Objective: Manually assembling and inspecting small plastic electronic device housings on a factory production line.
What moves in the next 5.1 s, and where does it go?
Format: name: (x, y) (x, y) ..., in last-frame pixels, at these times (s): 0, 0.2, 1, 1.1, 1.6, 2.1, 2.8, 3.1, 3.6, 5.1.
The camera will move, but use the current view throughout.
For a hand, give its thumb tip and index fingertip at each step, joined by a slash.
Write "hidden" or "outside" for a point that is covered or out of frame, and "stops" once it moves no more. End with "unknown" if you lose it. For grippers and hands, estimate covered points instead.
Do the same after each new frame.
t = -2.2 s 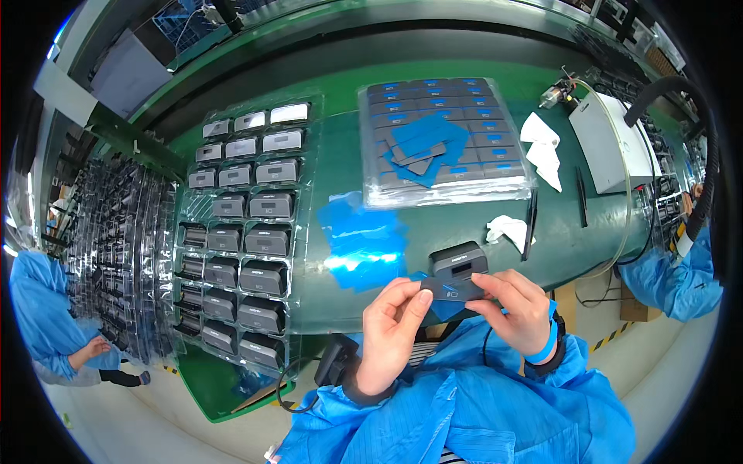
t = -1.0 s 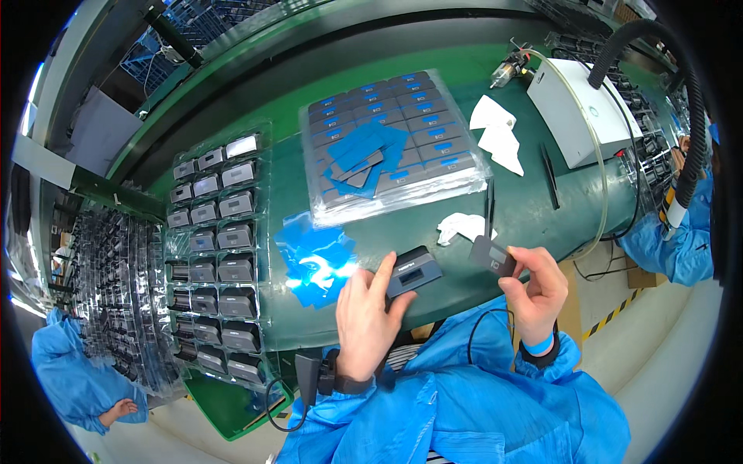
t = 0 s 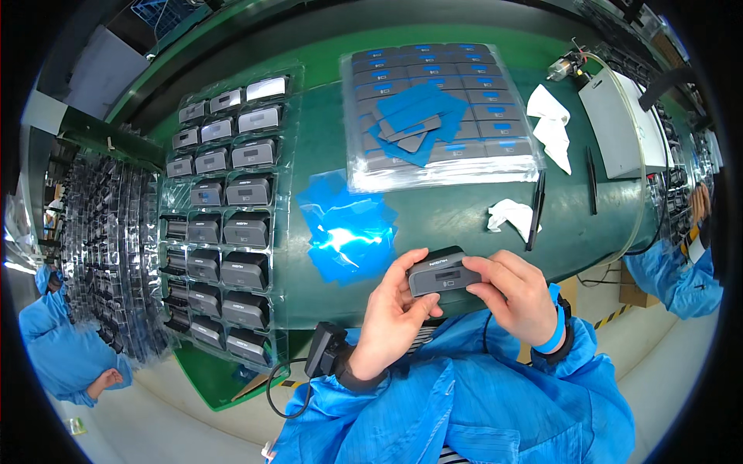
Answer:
left hand: (434, 298)/(424, 250) (436, 296)/(424, 250) (434, 303)/(424, 256) (434, 299)/(424, 255) (433, 293)/(425, 255) (432, 292)/(423, 253) (439, 294)/(434, 252) (438, 293)/(432, 255) (436, 292)/(424, 257) (449, 297)/(430, 264)
right hand: (474, 292)/(471, 262) (473, 291)/(469, 261) (464, 294)/(461, 268) (463, 293)/(461, 267) (458, 294)/(458, 267) (459, 292)/(454, 265) (465, 289)/(462, 260) (461, 289)/(458, 258) (464, 276)/(454, 246) (466, 306)/(464, 274)

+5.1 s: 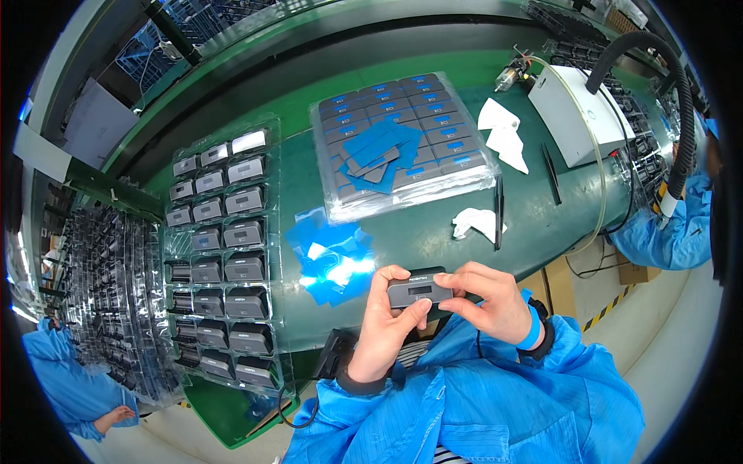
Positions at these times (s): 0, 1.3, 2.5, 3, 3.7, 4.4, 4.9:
dark grey plastic device housing: (418, 287) (420, 287) (417, 283) (415, 278) (414, 291) (399, 292) (395, 289)
thin grey faceplate: (420, 292) (422, 293) (418, 287) (417, 284) (417, 293) (405, 296) (401, 292)
left hand: (428, 302)/(407, 275) (431, 306)/(406, 283) (425, 296)/(404, 273) (433, 287)/(406, 265) (387, 296)/(400, 279) (411, 312)/(386, 284) (409, 310)/(383, 277)
right hand: (446, 308)/(437, 279) (447, 279)/(445, 290) (438, 289)/(441, 286) (438, 268)/(437, 282) (443, 269)/(426, 290) (434, 274)/(409, 277) (423, 274)/(399, 268)

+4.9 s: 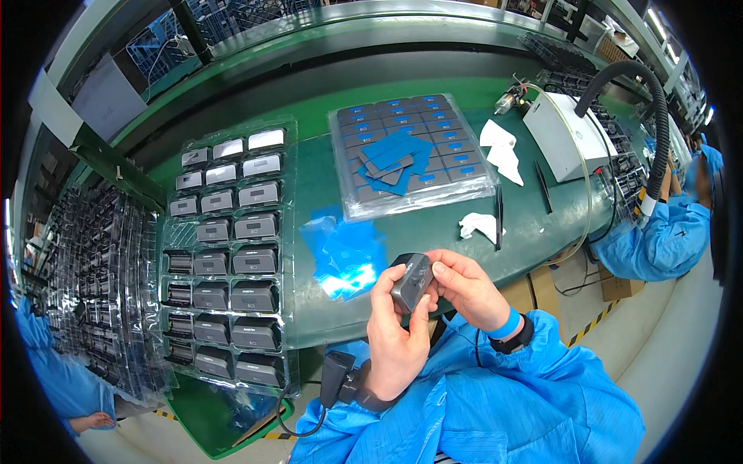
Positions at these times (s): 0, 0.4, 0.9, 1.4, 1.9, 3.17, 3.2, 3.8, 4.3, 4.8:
dark grey plastic device housing: (411, 281) (407, 281) (417, 288) (448, 296) (453, 285) (444, 280) (443, 280) (446, 283) (439, 280) (431, 289)
thin grey faceplate: (417, 283) (411, 282) (422, 292) (450, 301) (452, 290) (441, 287) (439, 287) (444, 288) (439, 290) (432, 292)
left hand: (425, 299)/(403, 267) (420, 295)/(398, 266) (423, 306)/(393, 263) (444, 316)/(435, 267) (444, 300)/(432, 262) (445, 290)/(429, 261) (445, 289)/(428, 261) (412, 271)/(431, 259) (424, 290)/(413, 256) (415, 291)/(407, 272)
right hand: (437, 267)/(412, 263) (435, 264)/(414, 251) (443, 285)/(427, 261) (469, 306)/(458, 276) (472, 302)/(475, 277) (459, 294)/(462, 283) (460, 294)/(463, 282) (465, 293)/(469, 282) (457, 288)/(463, 266) (454, 276)/(441, 273)

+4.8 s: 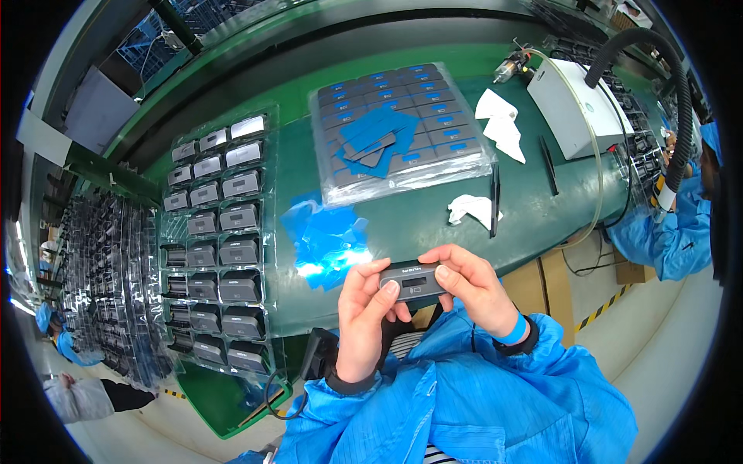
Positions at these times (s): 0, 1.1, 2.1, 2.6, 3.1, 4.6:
dark grey plastic device housing: (412, 281) (410, 304) (178, 228) hidden hidden hidden
thin grey faceplate: (413, 284) (427, 299) hidden hidden hidden hidden
left hand: (394, 284)/(388, 262) (408, 311)/(397, 281) (168, 226)/(168, 211) unknown
right hand: (438, 268)/(425, 262) (453, 265)/(443, 268) (383, 291)/(373, 279) (388, 292)/(377, 285) (462, 248)/(447, 233) unknown

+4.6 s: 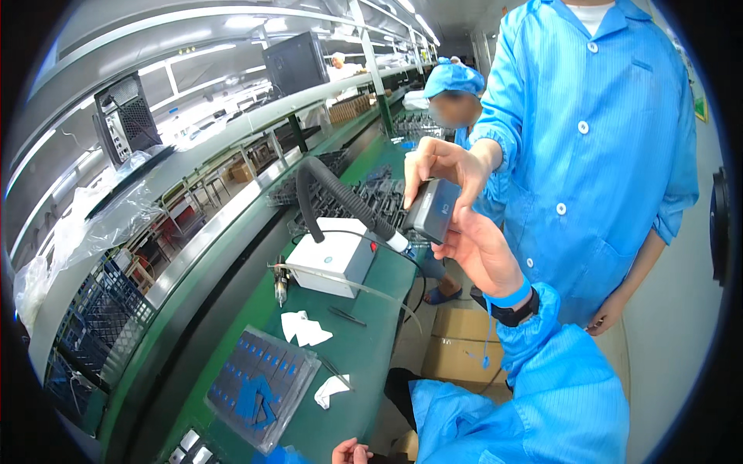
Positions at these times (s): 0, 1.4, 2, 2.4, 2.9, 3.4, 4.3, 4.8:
dark grey plastic device housing: (432, 210) (349, 446) stops
left hand: (359, 447)/(353, 439) (356, 460)/(332, 447) (357, 462)/(329, 447) (357, 461)/(329, 446) (358, 462)/(331, 448) (360, 463)/(332, 451) (360, 463)/(332, 452) (365, 461)/(337, 453)
right hand: (468, 211)/(444, 215) (371, 442)/(348, 425) (374, 441)/(350, 427) (373, 439)/(347, 427) (372, 440)/(348, 428) stops

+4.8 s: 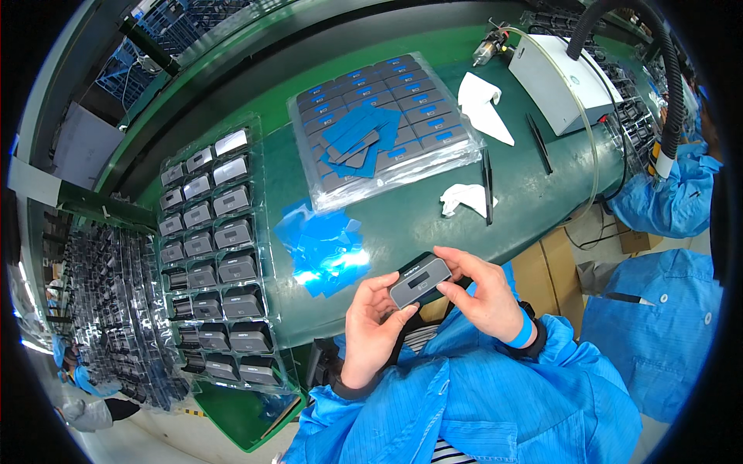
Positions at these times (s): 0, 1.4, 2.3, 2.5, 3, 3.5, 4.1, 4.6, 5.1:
dark grey plastic device housing: (419, 280) (410, 282) (410, 280) (405, 275) (403, 273) (404, 272) (407, 272) (412, 274) (422, 268)
left hand: (415, 308)/(396, 273) (416, 311)/(390, 287) (411, 310)/(387, 281) (399, 305)/(377, 268) (394, 297)/(371, 257) (394, 295)/(371, 256) (396, 294)/(375, 254) (401, 297)/(380, 256) (411, 296)/(396, 258)
right hand: (444, 288)/(438, 249) (434, 266)/(420, 248) (432, 269)/(421, 249) (429, 276)/(424, 250) (428, 280)/(426, 253) unknown

